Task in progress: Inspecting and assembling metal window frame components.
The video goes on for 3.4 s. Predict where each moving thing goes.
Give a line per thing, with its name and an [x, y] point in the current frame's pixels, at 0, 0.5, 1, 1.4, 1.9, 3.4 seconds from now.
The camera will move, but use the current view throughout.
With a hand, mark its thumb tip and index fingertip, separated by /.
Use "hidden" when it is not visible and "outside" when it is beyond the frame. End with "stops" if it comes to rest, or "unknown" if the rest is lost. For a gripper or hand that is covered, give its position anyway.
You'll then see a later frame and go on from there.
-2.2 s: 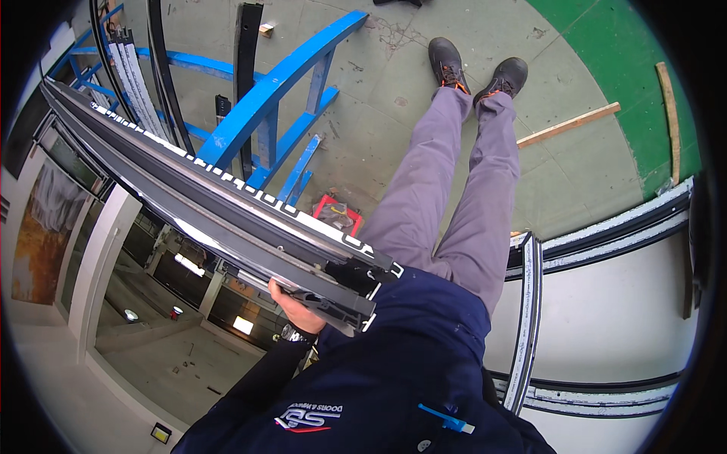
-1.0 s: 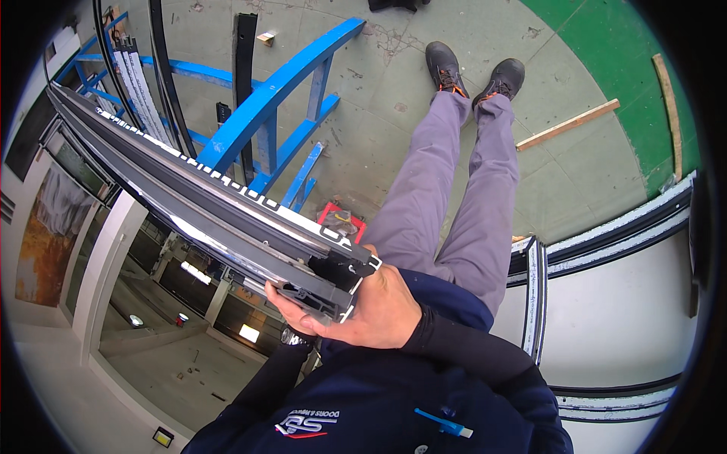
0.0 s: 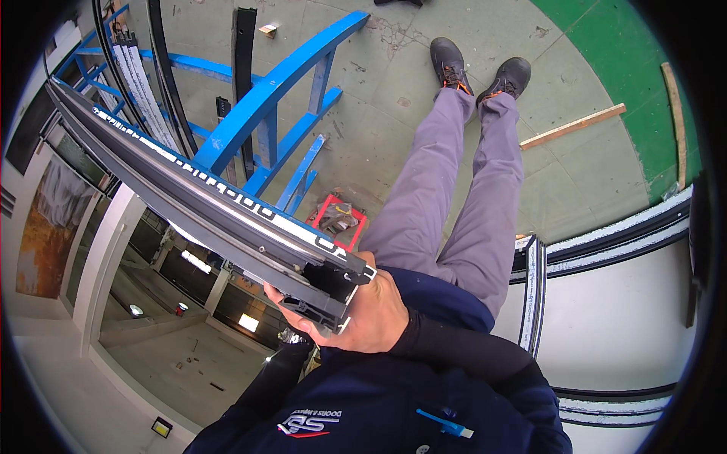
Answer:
large black metal window frame: [193, 202] [191, 204] [191, 212] [189, 216] [190, 227] [222, 166]
left hand: [340, 246]/[298, 282] [346, 243]/[305, 270] [342, 250]/[299, 273] [336, 254]/[291, 274] [329, 262]/[282, 278] [291, 296]/[305, 277]
right hand: [311, 328]/[334, 264] [315, 324]/[333, 258] [309, 331]/[330, 255] [309, 335]/[328, 255] [308, 338]/[329, 252] [294, 319]/[310, 249]

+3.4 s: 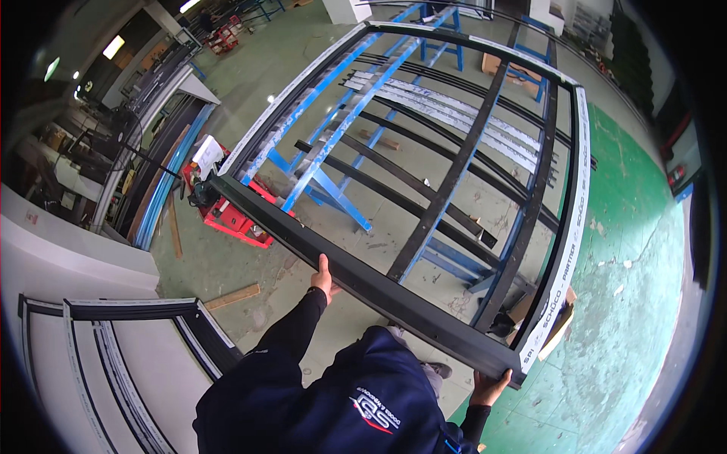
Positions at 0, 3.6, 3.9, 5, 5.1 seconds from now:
large black metal window frame: [415, 170] [431, 151] stops
white technical drawing booklet: [208, 154] [208, 154] [209, 157] [177, 150] [178, 161]
left hand: [322, 254]/[337, 268] [169, 165]/[170, 164] [196, 155]/[193, 151] [153, 161]/[162, 149] [153, 167]/[161, 155]
right hand: [513, 372]/[504, 359] [183, 186]/[187, 189] [205, 225]/[207, 231] [154, 174]/[164, 174] [158, 173]/[170, 170]

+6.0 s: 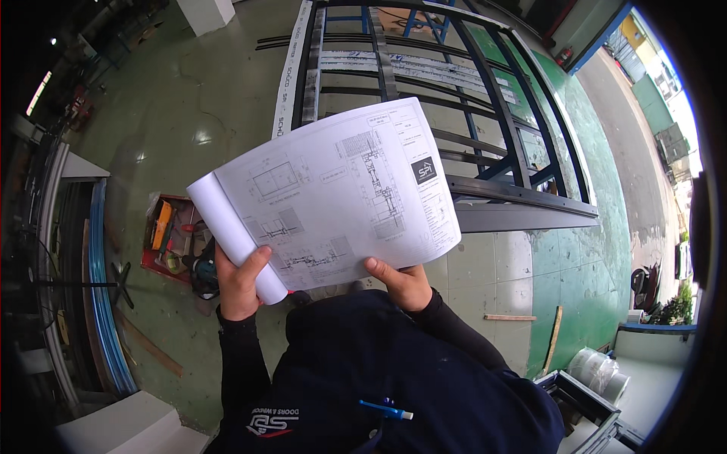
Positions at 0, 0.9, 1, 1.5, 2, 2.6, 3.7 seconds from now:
white technical drawing booklet: [329, 199] [311, 226] [312, 227] stops
left hand: [265, 249]/[246, 219] [250, 274]/[245, 232] [248, 276]/[244, 233] [249, 274]/[250, 234] [253, 270]/[256, 233] stops

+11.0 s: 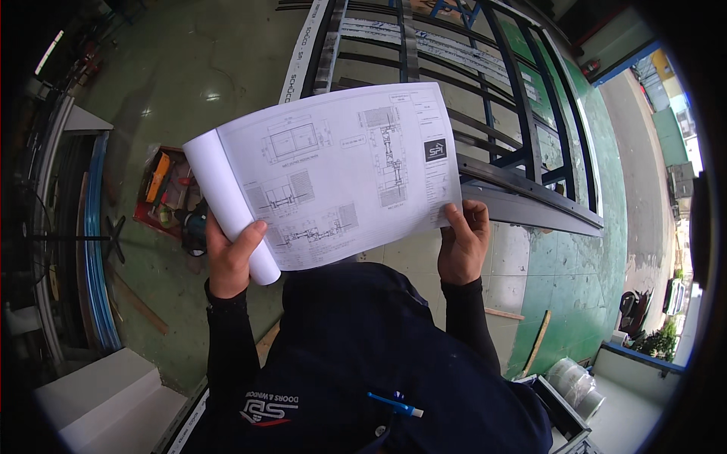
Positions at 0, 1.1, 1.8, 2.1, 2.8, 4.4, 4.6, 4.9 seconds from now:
white technical drawing booklet: [332, 179] [328, 173] [326, 180] [319, 183] [312, 182] [299, 185] [299, 194] [306, 202]
left hand: [257, 226]/[244, 192] [240, 230]/[226, 194] [247, 230]/[236, 195] [245, 229]/[231, 195] [240, 229]/[228, 193] [268, 214]/[264, 190] [258, 223]/[254, 199] [274, 218]/[279, 192]
right hand: [452, 207]/[462, 204] [453, 214]/[460, 219] [446, 221]/[453, 225] [434, 224]/[441, 227] [422, 226]/[428, 229] [366, 218]/[370, 219] [420, 208]/[419, 212] [363, 273]/[338, 254]

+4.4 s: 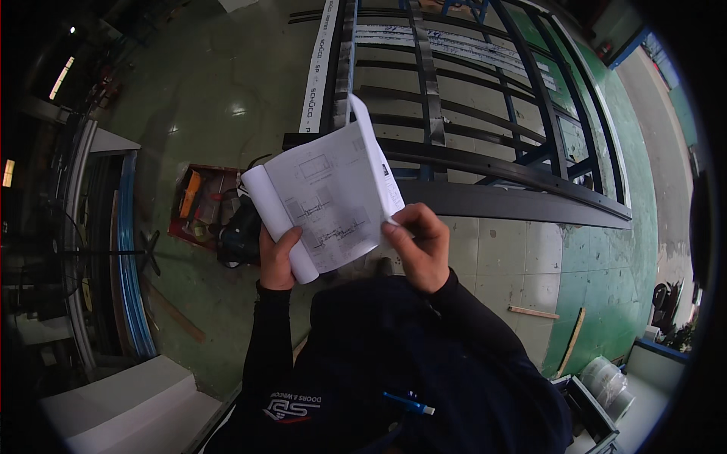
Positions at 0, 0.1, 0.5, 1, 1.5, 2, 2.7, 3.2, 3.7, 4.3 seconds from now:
white technical drawing booklet: [324, 199] [325, 207] [332, 214] [307, 219] [176, 174] [210, 191] [207, 200] [191, 200] stops
left hand: [295, 229]/[290, 206] [286, 238]/[281, 215] [300, 233]/[304, 208] [256, 255]/[249, 240] [150, 214]/[147, 212] [186, 207]/[186, 204] [185, 218]/[178, 221] [179, 209]/[171, 212] [228, 178]/[218, 176] [284, 256]/[278, 247]
right hand: [385, 229]/[390, 229] [444, 213]/[444, 217] [389, 281]/[367, 262] [327, 237]/[333, 218] [233, 248]/[238, 240] [365, 339]/[372, 342] [307, 302]/[320, 302] [263, 274]/[277, 269] [174, 271]/[181, 255] [202, 313]/[215, 308]

